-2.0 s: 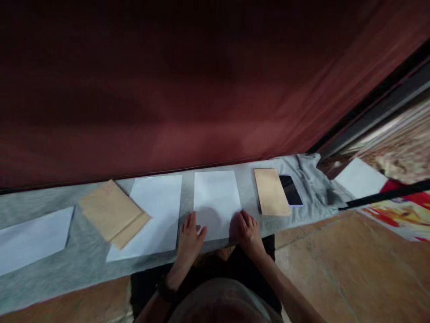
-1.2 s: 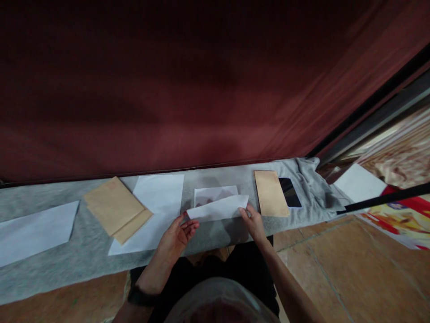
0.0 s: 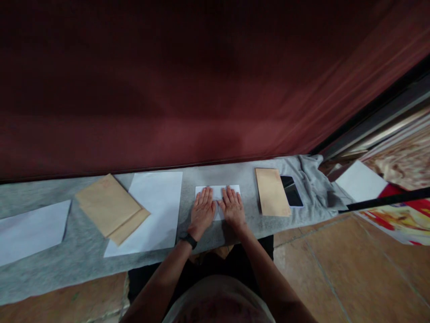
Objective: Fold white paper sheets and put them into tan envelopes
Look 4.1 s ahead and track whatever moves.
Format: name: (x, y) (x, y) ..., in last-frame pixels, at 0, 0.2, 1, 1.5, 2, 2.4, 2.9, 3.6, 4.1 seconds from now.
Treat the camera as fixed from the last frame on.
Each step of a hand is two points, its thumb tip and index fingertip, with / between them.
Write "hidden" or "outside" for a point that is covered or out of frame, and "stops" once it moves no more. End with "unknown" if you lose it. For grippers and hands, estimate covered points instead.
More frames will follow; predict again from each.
white paper sheet: (218, 201) (218, 203) (219, 201) (218, 202) (223, 203) (229, 191) (216, 204) stops
left hand: (213, 204)/(212, 191) (209, 202)/(205, 190) (214, 203)/(213, 190) (200, 207)/(195, 195) unknown
right hand: (221, 202)/(223, 190) (226, 201)/(231, 189) (223, 201)/(225, 189) (236, 203)/(241, 192) (215, 228)/(216, 208) (242, 195)/(237, 191) (228, 203)/(228, 192) (232, 205)/(235, 193) (217, 223)/(219, 208)

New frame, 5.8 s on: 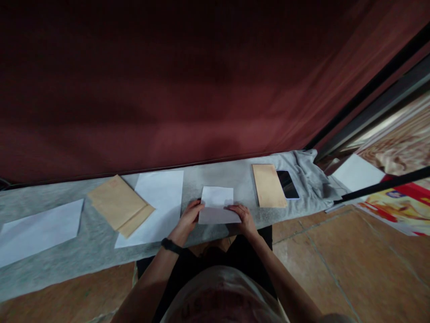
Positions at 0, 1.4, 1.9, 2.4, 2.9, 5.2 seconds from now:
white paper sheet: (218, 205) (217, 196) (217, 198) (223, 198) (210, 207) (222, 197)
tan envelope: (117, 202) (117, 202) (117, 202) (117, 202) (117, 202) (194, 207)
left hand: (204, 205)/(203, 204) (208, 204)/(208, 193) (210, 198)/(211, 193) (214, 201)/(210, 190) (226, 206)/(226, 195) (211, 226)/(206, 226)
right hand: (232, 216)/(227, 210) (226, 204)/(231, 192) (218, 214)/(221, 196) (231, 194)/(228, 192) (232, 205)/(230, 201) (214, 215)/(213, 215)

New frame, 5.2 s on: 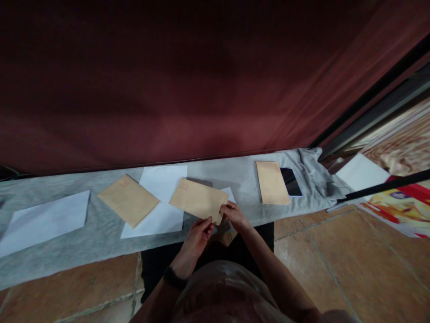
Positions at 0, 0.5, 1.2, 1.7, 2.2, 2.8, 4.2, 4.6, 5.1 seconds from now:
white paper sheet: (228, 194) (228, 194) (228, 194) (227, 195) (220, 200) (226, 194) (229, 202) hidden hidden
tan envelope: (198, 200) (201, 212) (206, 211) (195, 211) (179, 218) (179, 219) (200, 211) (204, 210) (218, 187)
left hand: (214, 219)/(210, 220) (215, 225)/(216, 197) (217, 223)/(221, 197) (208, 221)/(211, 196) (193, 226)/(191, 199) (195, 225)/(190, 199) (209, 222)/(216, 196) (212, 221)/(218, 196) (212, 202)/(210, 197)
right hand: (218, 209)/(216, 209) (228, 207)/(224, 206) (233, 200)/(226, 204) (235, 197)/(233, 200) (228, 203)/(233, 197) (240, 196)/(239, 197) (226, 208)/(228, 204) (228, 210)/(228, 210) (228, 203)/(225, 200)

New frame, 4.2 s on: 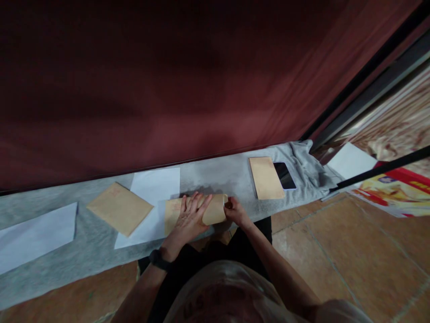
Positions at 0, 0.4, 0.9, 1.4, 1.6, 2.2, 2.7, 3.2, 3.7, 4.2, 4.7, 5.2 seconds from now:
tan envelope: (195, 214) (198, 212) (211, 188) stops
left hand: (206, 223)/(210, 197) (209, 223)/(213, 197) (207, 204)/(205, 198) (203, 203)/(199, 192) (205, 195)/(205, 183) (218, 194)/(219, 183) (219, 221)/(221, 207) (214, 218)/(219, 211) (207, 220)/(210, 219) (204, 220)/(207, 219) (204, 214)/(205, 216) (205, 214)/(208, 206)
right hand: (222, 208)/(223, 204) (224, 209)/(224, 210) (224, 202)/(221, 200) (228, 207)/(224, 199) (222, 210)/(216, 202) (222, 211)/(216, 203) (224, 212)/(218, 205) (222, 215)/(218, 208) (221, 213)/(218, 213) (218, 219)/(215, 216) (219, 210)/(217, 209) (211, 223)/(211, 205)

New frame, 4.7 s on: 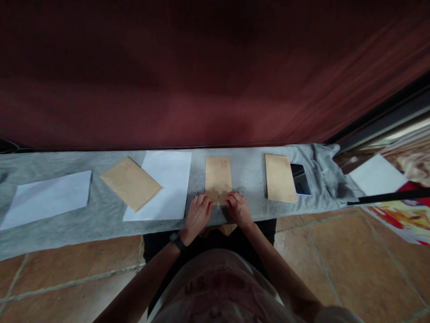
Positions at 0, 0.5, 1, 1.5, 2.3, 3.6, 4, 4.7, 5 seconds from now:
tan envelope: (218, 180) (218, 180) (218, 179) (219, 181) (218, 182) (219, 180) (238, 177) (233, 187) (233, 187)
left hand: (211, 203)/(211, 205) (211, 204)/(215, 196) (226, 182)/(230, 172) (228, 176)/(231, 165) (221, 217)/(222, 199) (213, 201)/(212, 187) (221, 193)/(215, 185) (219, 202)/(221, 196) (238, 189)/(240, 178)
right hand: (226, 202)/(223, 201) (217, 213)/(219, 196) (218, 210)/(222, 194) (219, 209)/(222, 193) (221, 209)/(222, 195) (217, 210)/(219, 197) (236, 193)/(234, 198) (232, 208)/(229, 213) (231, 208)/(227, 214)

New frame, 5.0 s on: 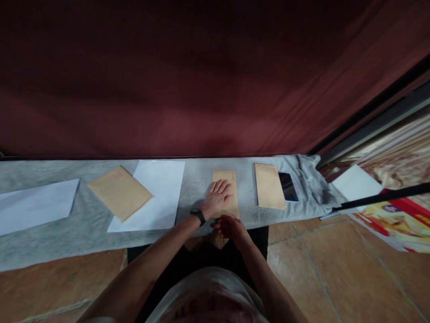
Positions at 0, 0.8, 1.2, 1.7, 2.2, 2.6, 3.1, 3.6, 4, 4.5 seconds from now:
tan envelope: (225, 194) (225, 192) (225, 193) (264, 180) (268, 183) stops
white paper sheet: (155, 195) (155, 195) (155, 195) (154, 194) (154, 194) (185, 200) (215, 201) (214, 191) (213, 186) (210, 186)
left hand: (230, 196)/(231, 186) (229, 229)/(234, 213) (226, 228)/(229, 214) (175, 222)/(170, 207) (162, 226)/(169, 214) (205, 223)/(214, 210) (186, 232)/(200, 218) (195, 192)/(196, 190) (194, 178)/(192, 169) (218, 202)/(223, 189)
right hand: (223, 216)/(218, 222) (240, 212)/(239, 210) (235, 210)/(238, 210) (276, 195)/(281, 194) (279, 201)/(281, 199) (235, 203)/(233, 203) (232, 208)/(231, 208) (239, 205)/(239, 197) (233, 197)/(232, 199) (215, 192)/(213, 184)

